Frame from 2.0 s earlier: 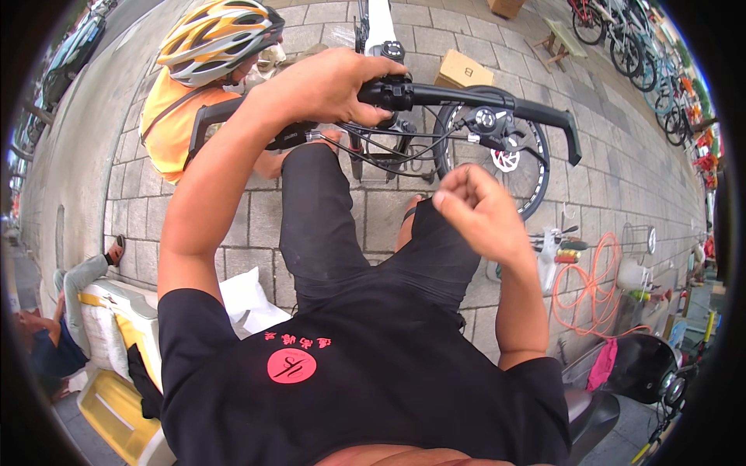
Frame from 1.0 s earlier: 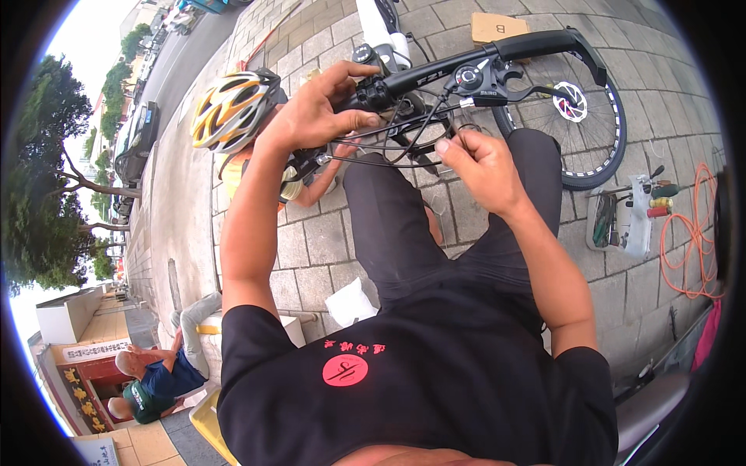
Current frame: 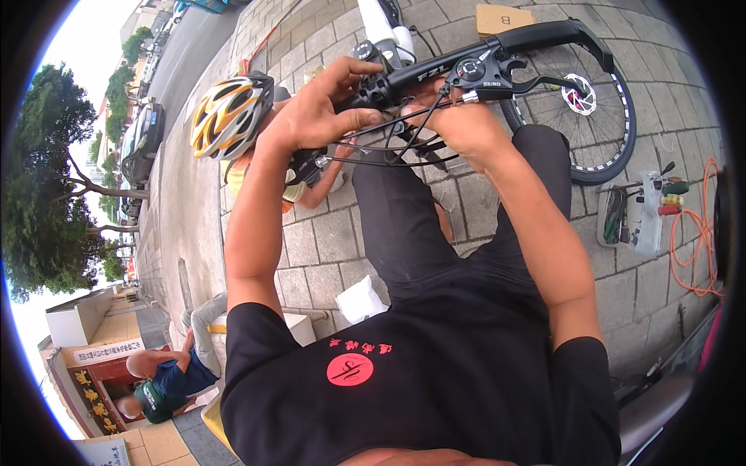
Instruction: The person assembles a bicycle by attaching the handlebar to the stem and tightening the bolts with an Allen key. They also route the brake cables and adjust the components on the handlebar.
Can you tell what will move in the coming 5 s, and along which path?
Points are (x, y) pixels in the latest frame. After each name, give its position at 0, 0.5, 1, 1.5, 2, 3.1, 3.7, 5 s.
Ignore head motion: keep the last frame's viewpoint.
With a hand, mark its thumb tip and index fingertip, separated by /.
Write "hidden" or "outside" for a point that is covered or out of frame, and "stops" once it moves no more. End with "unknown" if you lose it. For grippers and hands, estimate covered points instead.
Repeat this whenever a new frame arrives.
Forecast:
silver Allen key: hidden hidden (447, 186) (434, 174) (402, 159) (407, 179) (405, 167) (427, 173)
black bicycle handlebar: (374, 90) (374, 92) (374, 90) (373, 92) (376, 92) (381, 95) (388, 94) (394, 90)
left hand: (378, 120)/(378, 69) (376, 121)/(380, 67) (370, 115)/(375, 69) (376, 117)/(380, 71) (374, 117)/(380, 72) (379, 124)/(386, 74) (385, 123)/(388, 74) (396, 118)/(399, 69)
right hand: (407, 116)/(407, 96) (410, 114)/(409, 108) (447, 186)/(452, 184) (449, 194)/(441, 190) (409, 176)/(391, 183) (406, 170)/(401, 180) (413, 170)/(401, 181) (423, 158)/(421, 164)

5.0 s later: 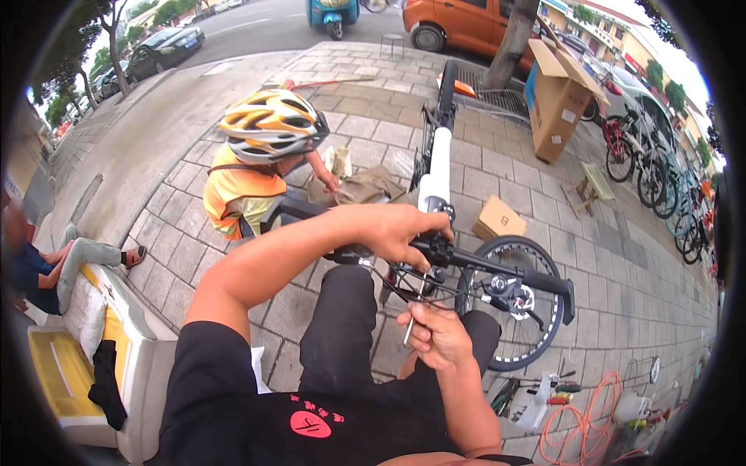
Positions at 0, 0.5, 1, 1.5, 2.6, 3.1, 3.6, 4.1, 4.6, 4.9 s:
silver Allen key: (414, 317) (417, 301) (417, 305) (417, 306) (413, 310) (411, 306) (409, 308) (403, 312) stops
black bicycle handlebar: (436, 249) (435, 247) (438, 245) (438, 245) (434, 242) (431, 242) (425, 240) stops
right hand: (418, 305)/(412, 308) (417, 310)/(411, 316) (418, 308)/(412, 308) (421, 304)/(410, 305) (421, 302)/(410, 301) (418, 300)/(409, 296) (416, 296)/(405, 294) (410, 295)/(404, 293) (410, 293)/(401, 285) (413, 291)/(410, 285)

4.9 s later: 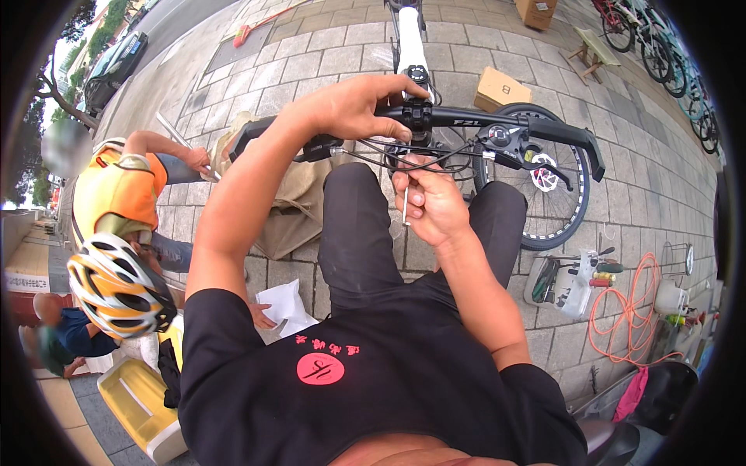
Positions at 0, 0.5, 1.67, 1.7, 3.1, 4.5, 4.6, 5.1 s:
silver Allen key: (407, 190) (410, 191) (407, 188) (407, 189) (484, 236) (510, 235) (512, 235) (516, 230)
black bicycle handlebar: (416, 115) (418, 114) (417, 113) (417, 114) (332, 94) stops
left hand: (407, 139)/(425, 96) (409, 136)/(425, 94) (409, 136)/(423, 97) (409, 136)/(423, 97) (298, 281)/(303, 285) (360, 297)/(360, 302) (358, 294)/(358, 300) (357, 290)/(358, 291)
right hand: (413, 168)/(407, 162) (411, 163)/(405, 157) (412, 151)/(403, 155) (412, 151)/(404, 156) (486, 211)/(477, 220) (509, 205)/(503, 213) stops

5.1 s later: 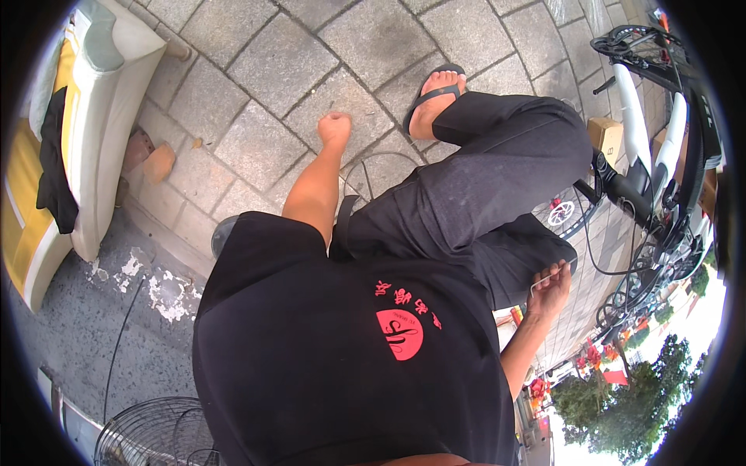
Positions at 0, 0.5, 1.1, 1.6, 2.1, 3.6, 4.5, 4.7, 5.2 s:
silver Allen key: (549, 277) (543, 285) (548, 275) (549, 273) (544, 275) (536, 310) (633, 297) (635, 288) (642, 286)
black bicycle handlebar: (692, 196) (692, 196) (692, 196) (692, 196) (692, 196) (692, 196) (642, 231) (643, 233) (647, 234)
left hand: (347, 117)/(346, 118) (377, 118)/(367, 111) (363, 122)/(363, 126) (334, 104)/(326, 102) (336, 112)/(321, 108) (543, 286)/(536, 274) (636, 266)/(658, 248) stops
right hand: (568, 265)/(561, 262) (564, 274)/(557, 272) (567, 262)/(559, 260) (567, 261)/(560, 260) (563, 265)/(555, 263) (548, 296)/(558, 293) (638, 292)/(646, 294) (640, 285)/(648, 286) (644, 286)/(647, 283)

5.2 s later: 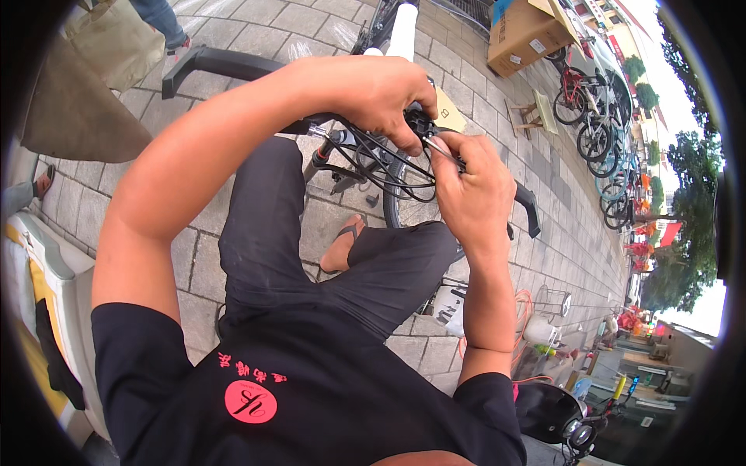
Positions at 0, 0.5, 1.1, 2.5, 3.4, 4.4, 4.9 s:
silver Allen key: (443, 151) (455, 179) (470, 180) (430, 185) (424, 178) (425, 167) (426, 167)
black bicycle handlebar: (417, 120) (407, 118) (390, 116) (393, 114) (397, 118) (403, 121) (406, 118)
left hand: (414, 151)/(423, 111) (418, 149)/(419, 114) (415, 143)/(423, 115) (408, 139)/(425, 112) (392, 144)/(420, 110) stops
right hand: (442, 149)/(447, 144) (458, 201)/(452, 182) (450, 229)/(458, 204) (430, 202)/(439, 185) (425, 209)/(432, 183) (428, 195)/(423, 174) (422, 177)/(437, 180)

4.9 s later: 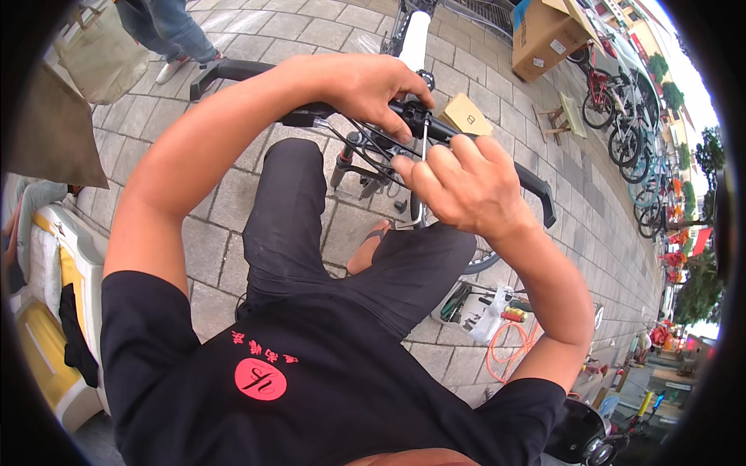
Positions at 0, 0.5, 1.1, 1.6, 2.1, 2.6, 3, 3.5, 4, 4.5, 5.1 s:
silver Allen key: (424, 154) (425, 143) (424, 150) (465, 224) (375, 213) (358, 227) (369, 190) (368, 218) (409, 147) (405, 143) (453, 126)
left hand: (401, 137)/(425, 104) (401, 139)/(425, 105) (403, 139)/(425, 104) (401, 102)/(416, 81) (372, 146)/(420, 163) (375, 154)/(421, 181) (349, 169)/(373, 173) (358, 184)/(366, 199) (370, 218)/(388, 239) (379, 252)/(382, 273) (488, 388)/(500, 382)
right hand: (421, 164)/(436, 166) (430, 164)/(436, 164) (433, 162)/(433, 154) (458, 189)/(453, 179) (400, 219)/(402, 192) (389, 229)/(397, 209) (388, 213)/(386, 189) (396, 222)/(392, 196) (422, 141)/(426, 129) (419, 137)/(427, 132) (442, 126)/(454, 128)

